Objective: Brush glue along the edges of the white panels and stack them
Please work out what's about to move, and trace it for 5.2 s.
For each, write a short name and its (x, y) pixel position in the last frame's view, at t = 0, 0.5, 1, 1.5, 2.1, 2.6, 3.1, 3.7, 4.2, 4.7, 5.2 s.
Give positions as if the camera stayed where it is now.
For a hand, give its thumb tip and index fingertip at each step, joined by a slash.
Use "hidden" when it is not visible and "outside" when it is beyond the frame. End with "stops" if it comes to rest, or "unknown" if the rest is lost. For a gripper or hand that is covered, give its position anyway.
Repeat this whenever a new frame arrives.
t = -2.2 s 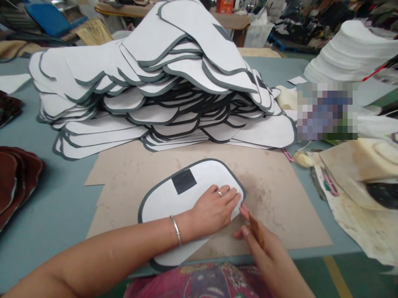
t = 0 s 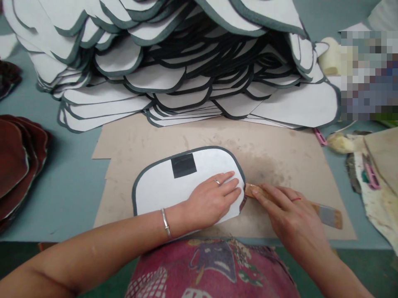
flat wooden edging tool: (292, 205) (281, 180) (288, 230) (290, 233) (289, 227) (284, 219) (276, 200) (261, 174) (239, 145) (278, 216) (261, 172)
white-backed brown leather panel: (188, 192) (190, 194) (195, 180) (193, 183) (192, 184) (192, 182) (192, 182) (192, 181) (192, 183) (200, 194) (201, 195)
left hand: (231, 201)/(241, 192) (227, 189)/(235, 178) (233, 195)/(244, 189) (228, 207)/(242, 200) (220, 216)/(239, 210) (212, 221)/(231, 220) (217, 203)/(229, 197) (209, 180)/(220, 175) (209, 176)/(218, 172) (219, 198)/(227, 196) (219, 176)/(224, 166)
right hand: (274, 206)/(254, 191) (258, 182)/(243, 171) (266, 218)/(255, 197) (265, 219)/(253, 198) (267, 222)/(251, 203) (262, 217)/(246, 201) (257, 203)/(241, 188) (241, 177)/(228, 166) (220, 149)/(212, 143) (258, 214)/(244, 196) (242, 172)/(231, 163)

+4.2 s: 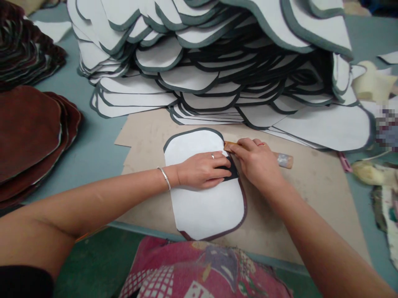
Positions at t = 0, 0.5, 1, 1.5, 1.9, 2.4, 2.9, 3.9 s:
flat wooden edging tool: (258, 154) (291, 235) (278, 186) (280, 206) (278, 229) (281, 178) (286, 225) (287, 255)
white-backed brown leather panel: (205, 184) (211, 196) (212, 197) (209, 193) (204, 193) (202, 192) (200, 191) (190, 198)
left hand: (223, 180)/(232, 177) (230, 203)/(238, 204) (233, 181)/(239, 172) (238, 191)/(239, 164) (237, 186)/(242, 169) (236, 181)/(244, 168) (237, 193)/(249, 186) (226, 222)/(242, 211)
right hand: (237, 154)/(229, 148) (268, 228)/(256, 207) (257, 182)/(246, 171) (258, 196)/(249, 181) (256, 209)/(249, 192) (259, 174)/(250, 163) (262, 211)/(256, 193) (266, 239)/(252, 216)

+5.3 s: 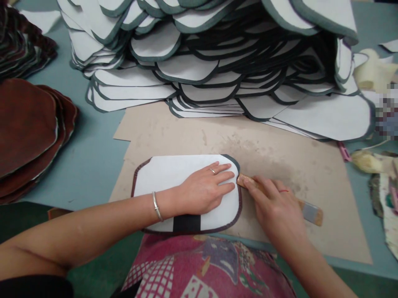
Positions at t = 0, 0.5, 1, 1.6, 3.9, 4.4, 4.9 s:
flat wooden edging tool: (280, 199) (292, 237) (301, 225) (299, 187) hidden hidden (265, 186)
white-backed brown leather panel: (187, 194) (197, 188) (195, 189) (193, 188) hidden hidden hidden
white-backed brown leather panel: (325, 15) (325, 15) (325, 15) (325, 15) outside hidden (166, 144)
left hand: (222, 195)/(234, 189) (233, 203)/(247, 202) (232, 209)/(246, 207) (230, 208)/(246, 207) outside unknown
right hand: (256, 195)/(243, 180) (270, 221)/(260, 200) (274, 218)/(260, 198) (267, 195)/(256, 184) unknown

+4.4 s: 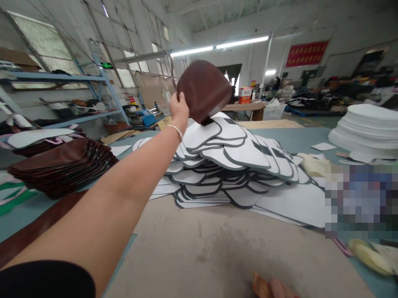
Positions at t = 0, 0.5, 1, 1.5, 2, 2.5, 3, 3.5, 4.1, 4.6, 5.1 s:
white-backed brown leather panel: (204, 91) (173, 241) (213, 275) (212, 288) (206, 284) (208, 285) outside (206, 294) (206, 294) (209, 297) (211, 297)
left hand: (181, 87)/(187, 93) (219, 243)/(221, 242) outside outside outside outside outside outside outside outside/(262, 293) outside

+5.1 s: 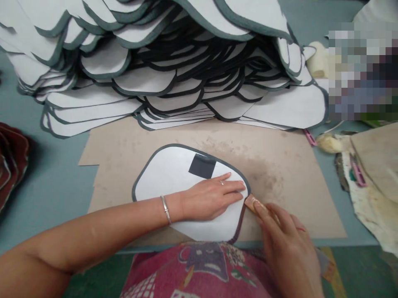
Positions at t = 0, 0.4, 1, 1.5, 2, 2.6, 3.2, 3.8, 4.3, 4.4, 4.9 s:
flat wooden edging tool: (287, 236) (292, 210) (286, 232) (280, 204) (258, 169) (266, 206) (269, 189) (270, 225) (273, 198) (272, 201) (271, 235)
white-backed brown leather panel: (192, 194) (191, 194) (191, 188) (192, 188) (193, 189) (192, 191) (195, 194) (180, 199) (178, 198) (176, 195) (172, 201)
left hand: (229, 201)/(242, 200) (230, 208)/(242, 202) (221, 220)/(237, 212) (215, 191)/(225, 186) (213, 190)/(224, 185) (218, 175)/(221, 165) (226, 185)/(232, 170) (215, 201)/(230, 193) (214, 200)/(231, 193) (212, 205)/(227, 201) (208, 222)/(223, 214)
right hand: (266, 223)/(255, 201) (270, 209)/(253, 193) (265, 226)/(248, 206) (264, 203)/(244, 192) (240, 173)/(226, 166) (244, 200)/(235, 187) (248, 182)/(241, 169) (250, 217)/(240, 197) (252, 194)/(239, 180) (251, 201)/(236, 188) (253, 230)/(237, 210)

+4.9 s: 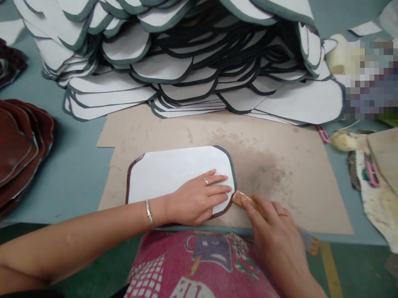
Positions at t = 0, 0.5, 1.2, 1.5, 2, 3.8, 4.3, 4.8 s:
flat wooden edging tool: (275, 223) (273, 200) (277, 217) (284, 211) (282, 173) hidden hidden hidden
white-backed brown leather panel: (180, 185) (177, 188) (187, 180) (187, 181) (188, 180) hidden hidden hidden
left hand: (214, 206)/(229, 200) (216, 195)/(226, 189) (224, 191)/(236, 188) (225, 194)/(237, 190) (224, 194)/(237, 189) outside outside unknown
right hand: (258, 218)/(243, 198) (256, 201)/(240, 186) (259, 208)/(249, 188) (262, 202)/(250, 185) (256, 181)/(246, 171) unknown

